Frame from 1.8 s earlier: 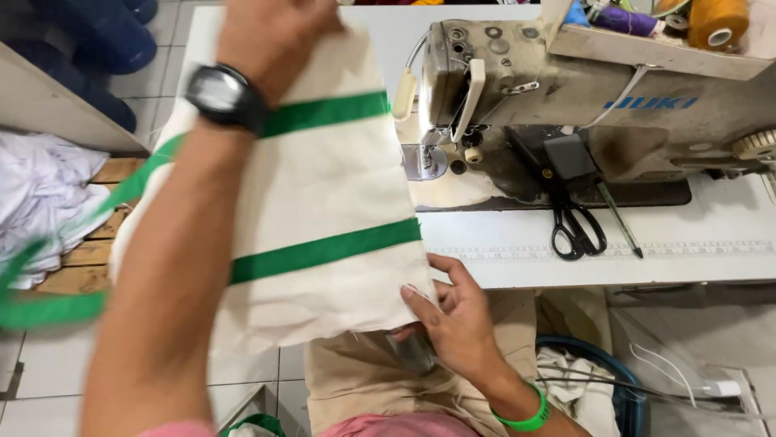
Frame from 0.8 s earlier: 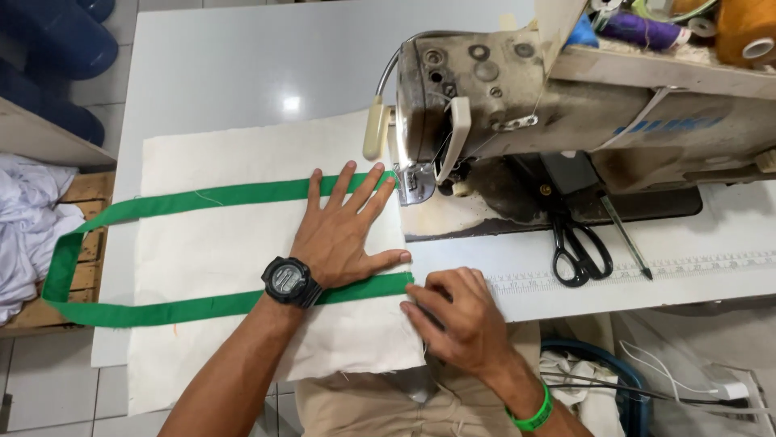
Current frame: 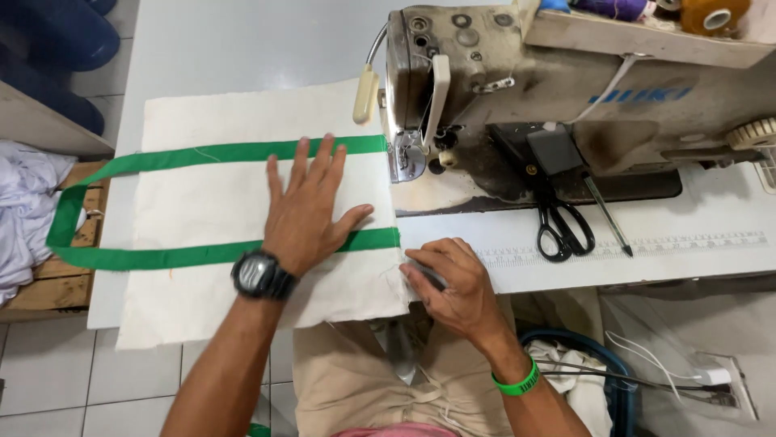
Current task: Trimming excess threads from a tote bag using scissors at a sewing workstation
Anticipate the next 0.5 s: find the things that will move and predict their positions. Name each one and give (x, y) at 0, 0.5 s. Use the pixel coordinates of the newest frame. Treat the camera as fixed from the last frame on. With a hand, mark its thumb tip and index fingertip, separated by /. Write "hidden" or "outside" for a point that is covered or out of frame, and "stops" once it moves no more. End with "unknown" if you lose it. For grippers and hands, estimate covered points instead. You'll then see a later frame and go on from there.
left hand: (370, 212)/(341, 152) (364, 242)/(337, 192)
right hand: (405, 266)/(404, 255) (404, 288)/(403, 273)

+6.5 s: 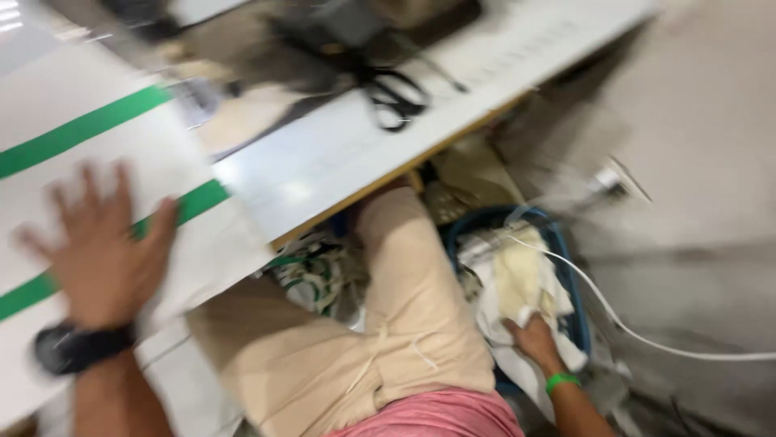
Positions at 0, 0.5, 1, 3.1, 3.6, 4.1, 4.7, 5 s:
long cream fabric strip: (521, 277) (521, 277) hidden (526, 264) (626, 254) (594, 295) (293, 349) (238, 353)

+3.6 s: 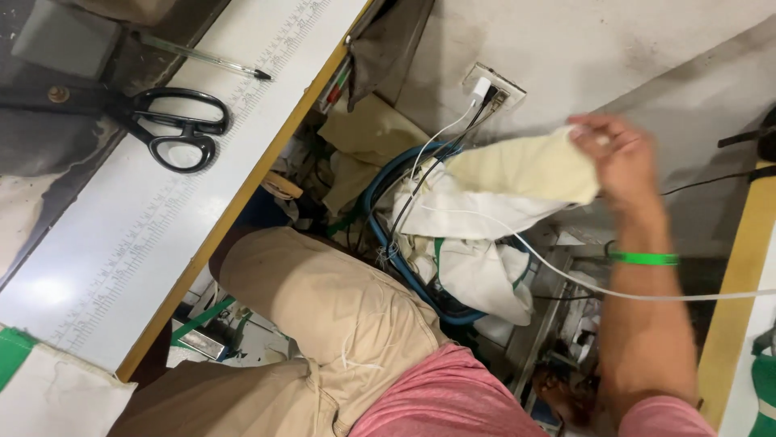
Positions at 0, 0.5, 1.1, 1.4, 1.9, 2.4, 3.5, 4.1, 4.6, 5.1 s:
long cream fabric strip: (515, 176) (507, 219) outside outside outside outside outside outside outside outside
right hand: (569, 135)/(571, 121) (535, 209)/(527, 202) outside/(185, 424) (137, 343)/(142, 327) (257, 310)/(209, 311) (298, 260)/(300, 263) (278, 267)/(266, 249) (331, 382)/(308, 365) (335, 418)/outside outside/(310, 436)

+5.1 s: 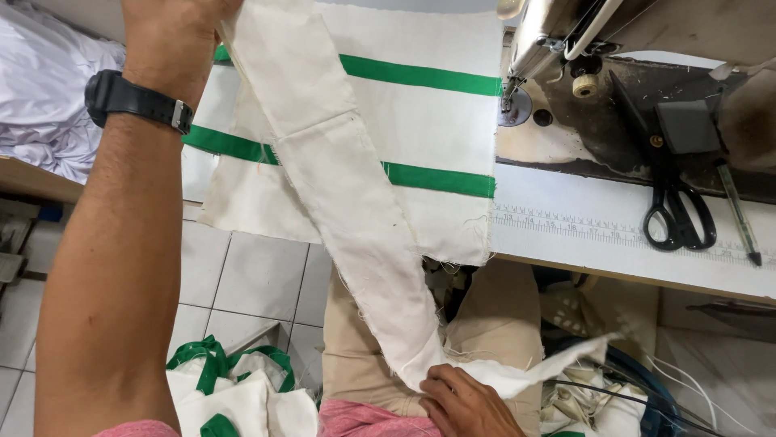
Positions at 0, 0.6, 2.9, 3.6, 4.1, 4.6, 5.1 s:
long cream fabric strip: (346, 194) (331, 171) (207, 338) (369, 208) (312, 216) (290, 194) (424, 175)
right hand: (424, 401)/(424, 385) (426, 314)/(446, 281) (382, 374)/(387, 357) (530, 317)/(524, 313) (523, 314)/(515, 300) (505, 339)/(494, 327) (431, 358)/(428, 350)

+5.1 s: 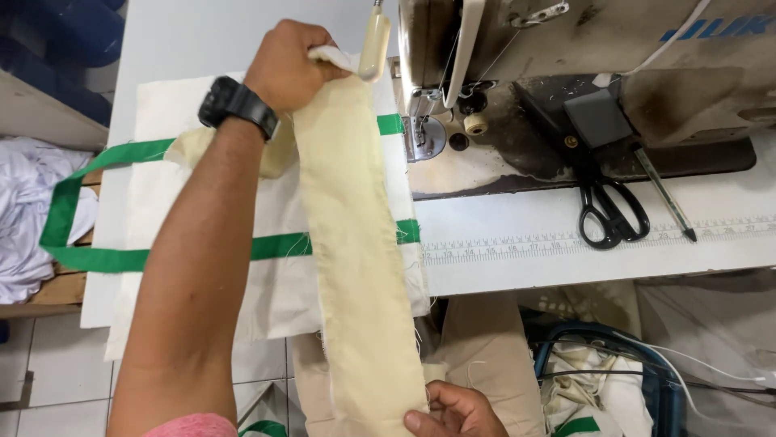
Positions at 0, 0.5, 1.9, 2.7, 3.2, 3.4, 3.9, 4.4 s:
long cream fabric strip: (352, 231) (357, 229) (360, 175) (367, 177) (367, 187) stops
left hand: (344, 71)/(335, 65) (348, 86)/(347, 75) (338, 12)/(333, 5) (340, 27)/(347, 10) (399, 190)/(394, 153) (405, 203)/(394, 158) (408, 211)/(396, 157) (408, 212)/(395, 156)
right hand: (406, 419)/(403, 409) (410, 397)/(404, 398) (405, 323)/(397, 333) (408, 310)/(414, 338) (403, 324)/(406, 331) (396, 346)/(420, 358) (409, 335)/(430, 361) (409, 337)/(433, 362)

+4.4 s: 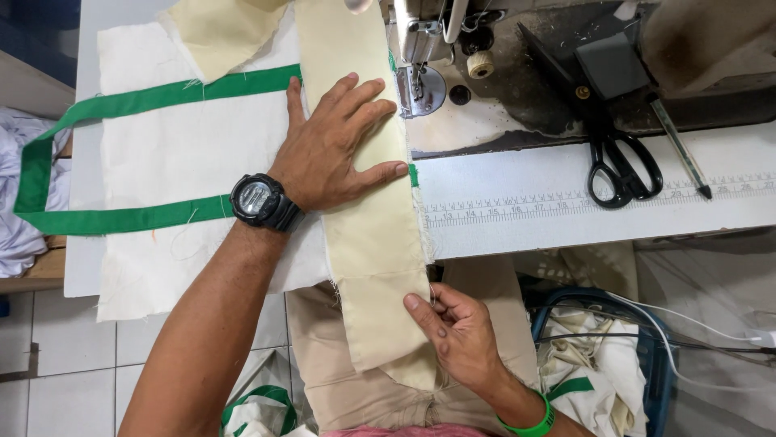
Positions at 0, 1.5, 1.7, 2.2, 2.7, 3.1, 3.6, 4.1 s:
left hand: (406, 170)/(392, 110) (309, 21)/(297, 28) (307, 17)/(293, 21) (312, 27)/(299, 32) stops
right hand: (408, 301)/(432, 326) (409, 300)/(417, 318) (408, 297)/(436, 324) (405, 304)/(418, 317) (405, 307)/(415, 319) (405, 306)/(423, 322) (404, 307)/(410, 318) (405, 307)/(438, 325)

